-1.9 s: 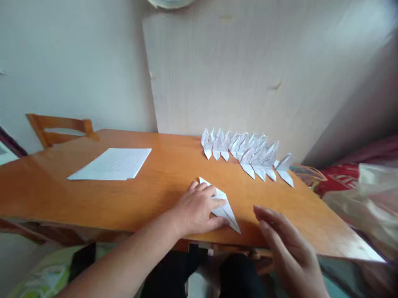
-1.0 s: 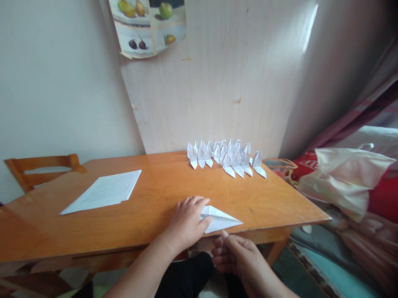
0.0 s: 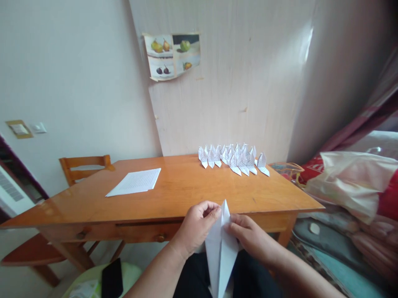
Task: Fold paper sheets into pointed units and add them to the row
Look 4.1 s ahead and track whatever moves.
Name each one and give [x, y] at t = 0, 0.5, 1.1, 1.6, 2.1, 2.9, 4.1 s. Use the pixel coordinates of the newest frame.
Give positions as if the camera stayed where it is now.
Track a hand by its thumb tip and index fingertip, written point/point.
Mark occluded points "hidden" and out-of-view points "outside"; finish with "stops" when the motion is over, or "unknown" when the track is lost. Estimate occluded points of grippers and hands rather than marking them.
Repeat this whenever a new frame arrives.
partly folded white origami paper: [222, 245] [223, 251] [229, 264] [229, 265] [229, 266] [229, 267] [231, 271]
left hand: [222, 209]/[223, 213] [216, 211]/[215, 217] [210, 213]/[211, 221] [210, 214]/[210, 223] [211, 215]/[211, 222] [210, 217]/[210, 224] [210, 218]/[210, 224]
right hand: [223, 227]/[221, 233] [217, 209]/[220, 221] [217, 217]/[222, 231] [217, 220]/[223, 233] [216, 222]/[221, 234] [216, 222]/[221, 235] [213, 220]/[221, 236]

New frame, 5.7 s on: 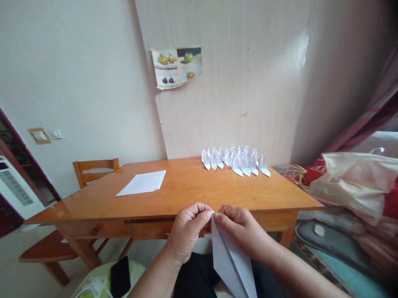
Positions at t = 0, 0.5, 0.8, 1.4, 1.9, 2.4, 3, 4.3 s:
right hand: [214, 214]/[222, 229] [215, 214]/[222, 228] [214, 215]/[222, 229] [214, 215]/[221, 229] [214, 216]/[221, 230] [211, 225]/[217, 232] stops

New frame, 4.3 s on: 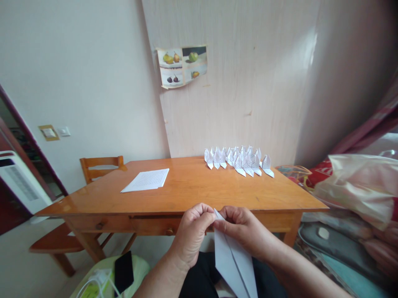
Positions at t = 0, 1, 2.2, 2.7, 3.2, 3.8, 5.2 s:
partly folded white origami paper: [232, 257] [233, 258] [232, 258] [231, 258] [231, 258] [231, 252] [221, 222]
left hand: [216, 215]/[213, 219] [215, 215]/[214, 218] [212, 207]/[210, 215] [215, 205]/[211, 220] [216, 207]/[213, 220] [212, 203]/[210, 217] [220, 215]/[221, 215]
right hand: [214, 222]/[223, 229] [215, 224]/[222, 230] [214, 224]/[221, 230] [214, 223]/[221, 229] [215, 223]/[221, 231] [221, 221]/[224, 227] [225, 213]/[228, 223]

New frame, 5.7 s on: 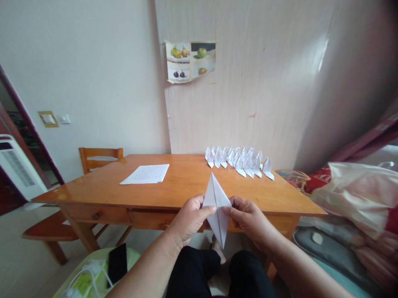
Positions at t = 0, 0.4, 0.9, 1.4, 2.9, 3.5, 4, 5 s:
partly folded white origami paper: [217, 206] [215, 192] [213, 194] [212, 194] [212, 188] stops
left hand: [219, 207]/[221, 201] [213, 190]/[216, 188] [205, 194]/[210, 190] [211, 198]/[210, 189] [214, 192]/[209, 186] [206, 183]/[201, 182] [206, 190]/[209, 185] [207, 184]/[210, 188]
right hand: [222, 208]/[226, 214] [224, 192]/[220, 189] [225, 195]/[215, 191] [225, 195]/[216, 191] [221, 196]/[223, 201] [221, 198]/[222, 200] [218, 199]/[218, 202] [213, 182]/[208, 180]

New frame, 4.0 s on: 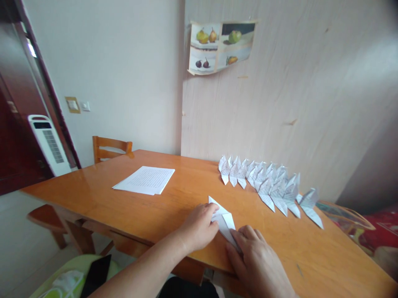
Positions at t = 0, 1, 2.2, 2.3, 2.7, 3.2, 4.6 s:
left hand: [215, 223]/[221, 216] [218, 215]/[222, 220] [207, 224]/[220, 218] [206, 225]/[220, 219] [207, 224]/[218, 222] [210, 221]/[219, 221] [211, 209]/[212, 215]
right hand: [232, 245]/[231, 248] [227, 213]/[219, 206] [241, 223]/[231, 227] [244, 227]/[231, 227] [244, 237]/[232, 228] [241, 231]/[233, 227] [233, 223]/[230, 222]

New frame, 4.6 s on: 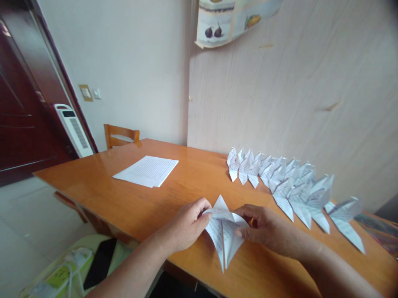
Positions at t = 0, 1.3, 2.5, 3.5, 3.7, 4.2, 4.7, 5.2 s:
left hand: [211, 212]/[211, 218] [209, 210]/[212, 213] [211, 214]/[214, 220] [214, 215]/[214, 220] [214, 216]/[213, 221] [215, 219]/[213, 220] stops
right hand: [235, 233]/[232, 229] [230, 218]/[232, 228] [232, 218]/[234, 228] [231, 218]/[232, 228] [231, 218]/[232, 228] [231, 218]/[232, 227] [228, 205]/[226, 208] [231, 201]/[229, 202]

